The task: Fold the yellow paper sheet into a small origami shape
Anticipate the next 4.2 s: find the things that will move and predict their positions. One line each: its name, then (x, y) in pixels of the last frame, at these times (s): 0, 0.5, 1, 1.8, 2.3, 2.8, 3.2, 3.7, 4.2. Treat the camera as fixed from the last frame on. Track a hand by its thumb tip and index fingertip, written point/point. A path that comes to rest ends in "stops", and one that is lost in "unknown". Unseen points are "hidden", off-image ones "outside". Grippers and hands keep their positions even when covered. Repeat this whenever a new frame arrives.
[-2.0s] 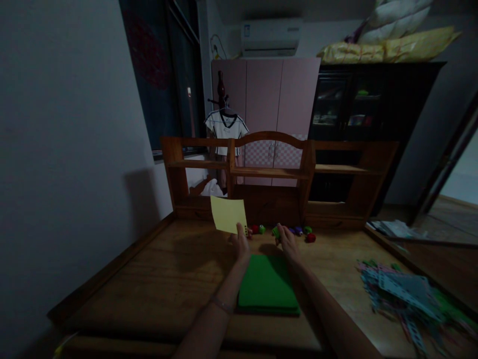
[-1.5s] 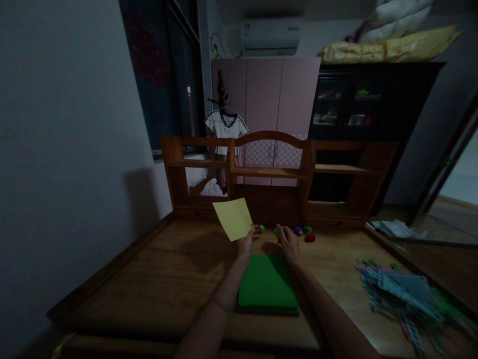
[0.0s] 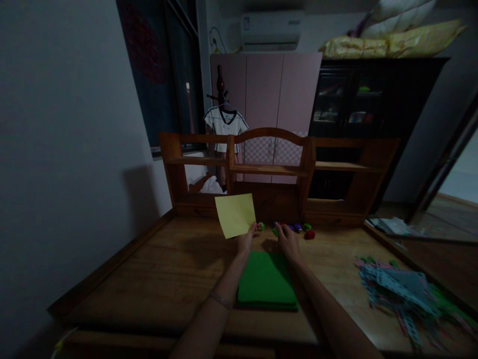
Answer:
yellow paper sheet: (236, 214) (237, 215) (236, 215) (220, 217) (221, 215) (225, 214) (232, 213) stops
small green craft punch: (276, 230) (275, 231) (275, 231) (271, 240) stops
left hand: (256, 223)/(258, 225) (257, 223)/(259, 224) (257, 225)/(258, 226) (238, 222)/(247, 225) (238, 221)/(247, 227) (241, 220)/(250, 228) (246, 220)/(254, 230) stops

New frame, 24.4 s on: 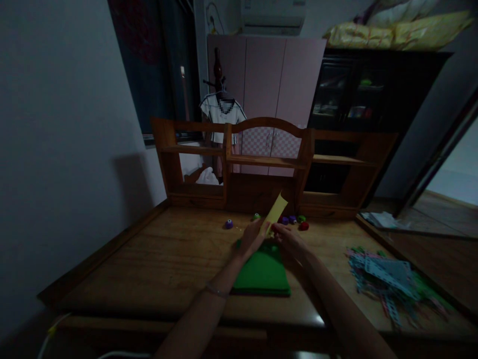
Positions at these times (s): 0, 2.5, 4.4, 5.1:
yellow paper sheet: (274, 214) (266, 208) (270, 210) (265, 207)

